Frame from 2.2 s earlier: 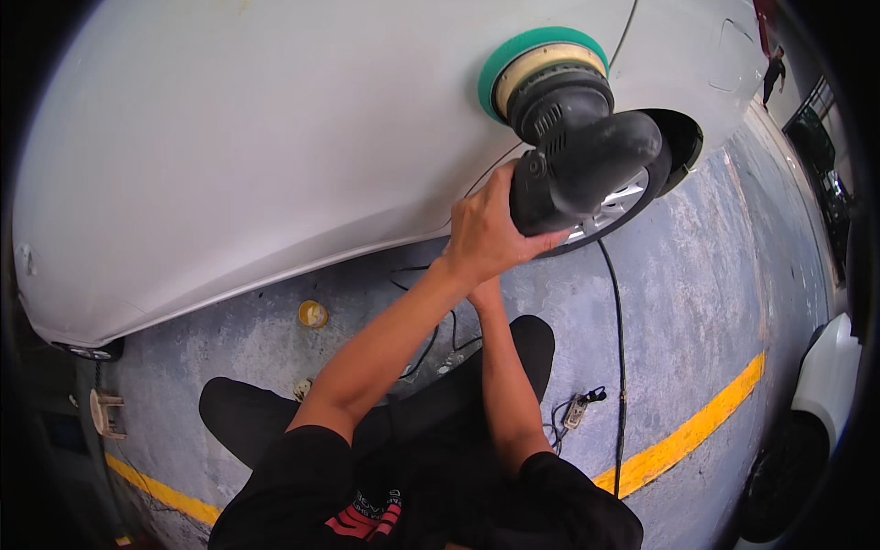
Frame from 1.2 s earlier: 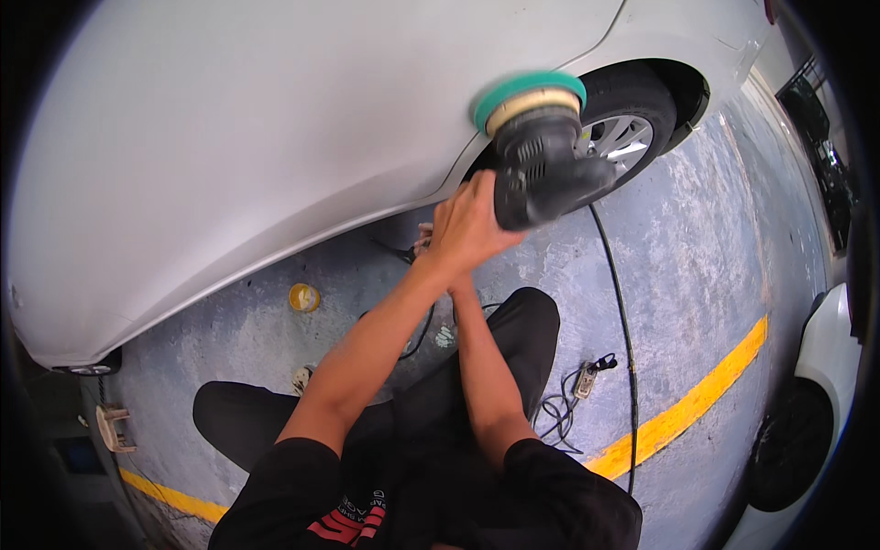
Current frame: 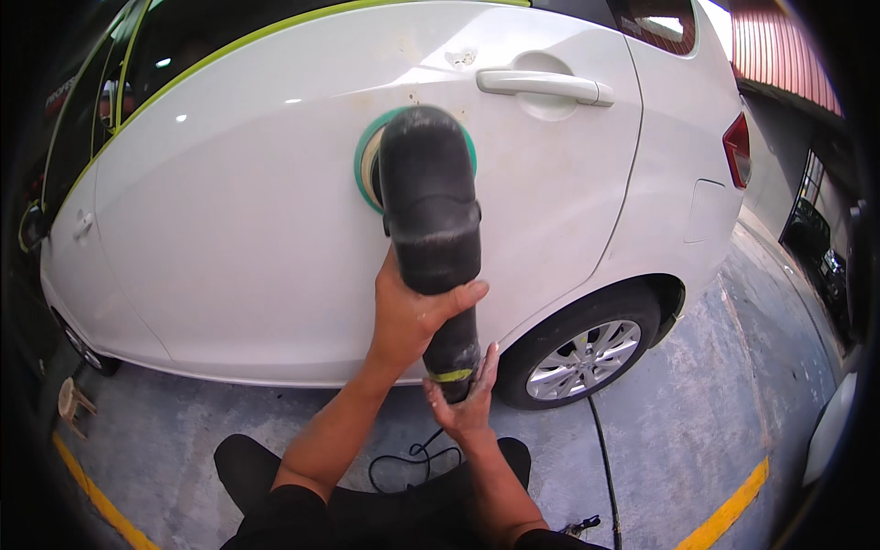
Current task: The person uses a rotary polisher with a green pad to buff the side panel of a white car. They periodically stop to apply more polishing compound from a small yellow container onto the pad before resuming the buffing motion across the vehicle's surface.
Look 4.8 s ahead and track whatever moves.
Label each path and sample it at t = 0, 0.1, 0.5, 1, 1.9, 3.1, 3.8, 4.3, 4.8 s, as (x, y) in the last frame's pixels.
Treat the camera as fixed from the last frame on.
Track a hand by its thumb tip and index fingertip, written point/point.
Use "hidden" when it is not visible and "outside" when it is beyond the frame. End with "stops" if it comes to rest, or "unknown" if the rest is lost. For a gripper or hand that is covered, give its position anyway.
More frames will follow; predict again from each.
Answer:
black rotary polisher with green pad: (435, 247) (477, 186) (539, 72) (553, 77) (550, 60) (517, 68) (626, 92) (427, 113) (434, 174)
left hand: (484, 293)/(450, 248) (521, 230)/(469, 190) outside (564, 14)/(559, 6) outside outside outside (349, 26)/(373, 6) (413, 91)/(435, 59)
right hand: (428, 386)/(486, 348) (461, 347)/(528, 303) (546, 234)/(608, 142) (571, 213)/(601, 115) (610, 161)/(616, 91) (611, 143)/(608, 87) (668, 162)/(678, 116) (511, 239)/(475, 159) (462, 308)/(446, 252)

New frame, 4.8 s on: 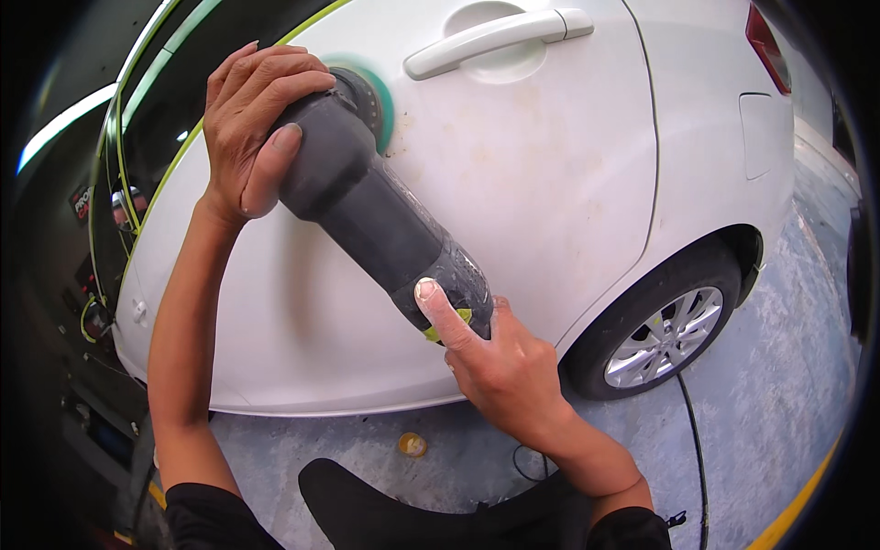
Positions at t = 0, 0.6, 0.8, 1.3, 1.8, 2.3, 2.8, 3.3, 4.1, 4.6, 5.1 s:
black rotary polisher with green pad: (369, 209) (325, 222) (270, 223) (308, 140) (296, 137) (379, 223) (587, 180) (470, 215) (668, 151) (660, 150) (633, 175)
left hand: (297, 134)/(321, 81) (319, 202)/(301, 160) (260, 146)/(250, 109) (315, 43)/(307, 22) (299, 27)/(302, 6) (376, 192)/(363, 152) (636, 175)/(624, 145) (482, 198)/(478, 159) (718, 153)/(704, 125) (709, 151)/(693, 123) (684, 200)/(677, 171)
right hand: (473, 337)/(416, 291) (420, 373)/(396, 318) (374, 381)/(378, 291) (392, 339)/(417, 238) (357, 315)/(384, 223) (469, 385)/(504, 320) (633, 350)/(634, 322) (543, 382)/(563, 340) (694, 322)/(691, 302) (698, 316)/(697, 298) (625, 350)/(627, 329)

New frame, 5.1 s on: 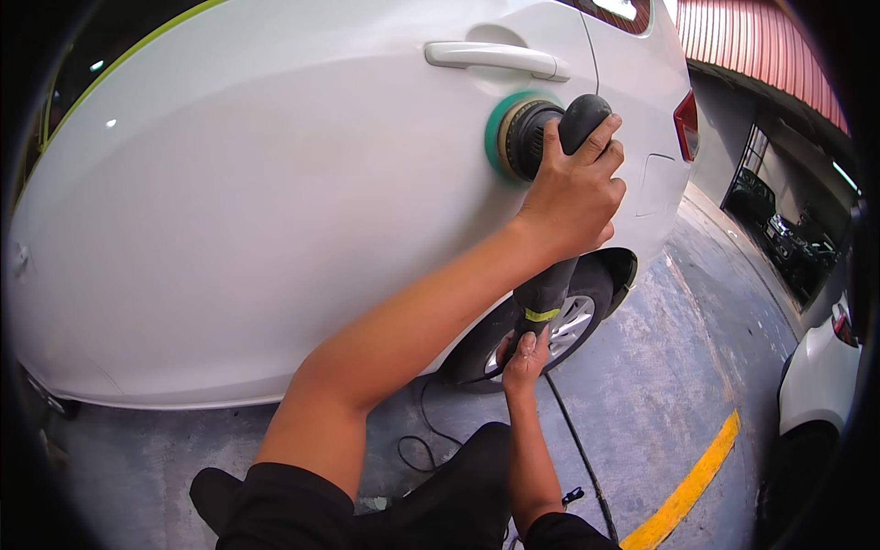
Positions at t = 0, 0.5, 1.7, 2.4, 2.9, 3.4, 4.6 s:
black rotary polisher with green pad: (557, 192) (423, 190) (352, 185) (369, 133) (418, 196) (368, 207) (601, 163)
left hand: (602, 217)/(601, 196) (472, 201)/(464, 177) (375, 128)/(391, 89) (407, 39)/(406, 5) (460, 184)/(470, 157) (389, 214)/(389, 193) (649, 174)/(649, 163)
right hand: (528, 333)/(523, 319) (424, 355)/(432, 330) (369, 350)/(396, 298) (360, 330)/(414, 245) (415, 360)/(427, 333) (353, 367)/(365, 354) (620, 286)/(596, 284)

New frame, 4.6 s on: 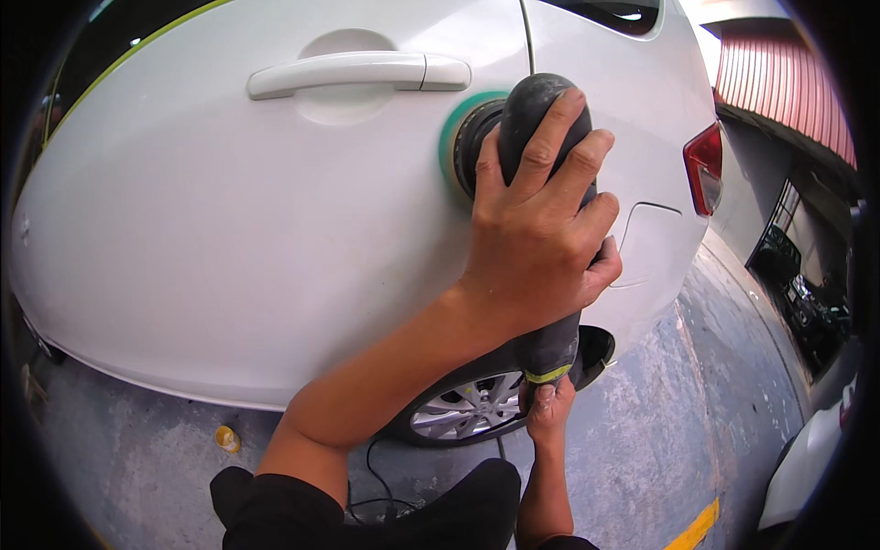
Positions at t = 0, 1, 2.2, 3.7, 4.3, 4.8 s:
black rotary polisher with green pad: (536, 213) outside (420, 255) (440, 270) (334, 340) (384, 350)
left hand: (595, 235)/(594, 217) outside (464, 314)/(447, 294) (477, 313)/(464, 299) (347, 369)/(342, 344) (399, 386)/(389, 361)
right hand: (546, 386)/(530, 370) (638, 42)/(631, 76) (401, 429)/(396, 415) (443, 424)/(447, 411) (401, 450)/(421, 405) (444, 457)/(460, 422)

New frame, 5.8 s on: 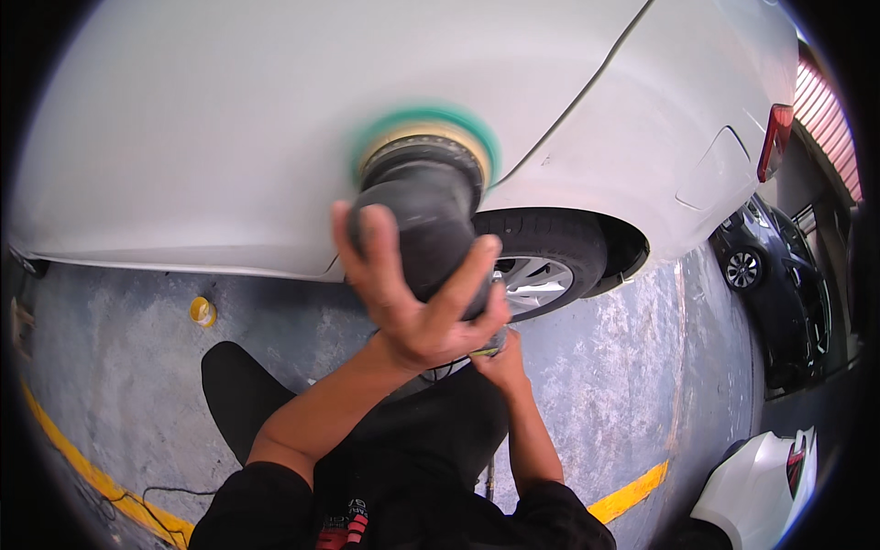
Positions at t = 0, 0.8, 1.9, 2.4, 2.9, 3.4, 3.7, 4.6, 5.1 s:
black rotary polisher with green pad: (437, 241) (412, 291) (394, 312) (350, 319) (319, 309) (301, 298) (340, 303) (356, 308) (318, 301)
left hand: (488, 283)/(483, 242) (452, 302)/(349, 286) (351, 314)/(324, 327) (307, 311)/(308, 314) (272, 311)/(286, 308) (317, 300)/(310, 315) (359, 307)/(350, 322) (380, 310)/(372, 316) (340, 299)/(342, 307)
right hand: (468, 345)/(477, 321) (475, 349)/(475, 318) (504, 335)/(485, 307) (448, 345)/(433, 315) (407, 344)/(388, 310) (391, 335)/(367, 297) (436, 344)/(417, 308) (447, 348)/(421, 311) (406, 331)/(377, 296)

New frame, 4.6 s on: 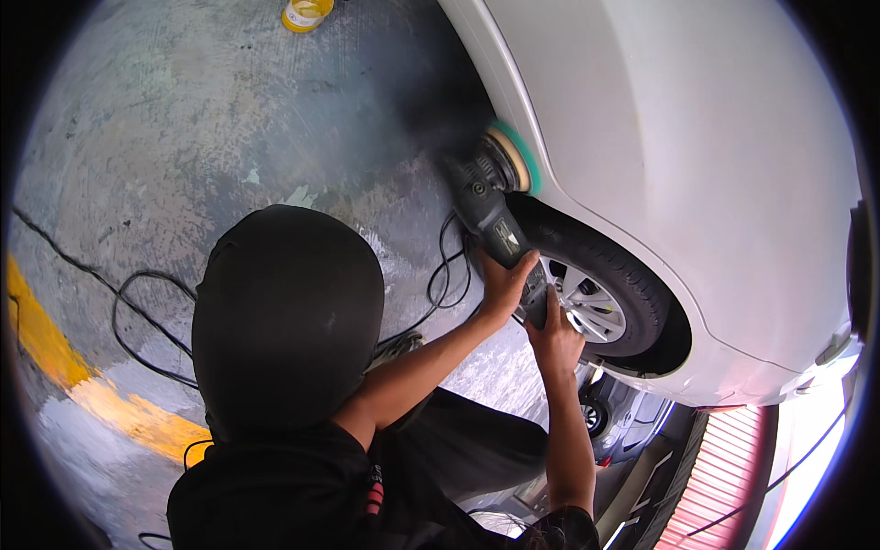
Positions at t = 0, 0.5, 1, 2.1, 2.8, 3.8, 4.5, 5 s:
black rotary polisher with green pad: (490, 209) (468, 161) (498, 217) (448, 161) (455, 176) outside outside hidden
left hand: (534, 252)/(494, 230) (514, 203)/(478, 192) (544, 259)/(498, 241) (475, 187)/(458, 169) (492, 210)/(474, 187) outside outside unknown
right hand: (526, 321)/(552, 285) (514, 278)/(539, 238) (528, 322)/(553, 289) (443, 253)/(474, 222) (454, 267)/(483, 238) (383, 43)/(416, 4) (388, 79)/(410, 57) outside

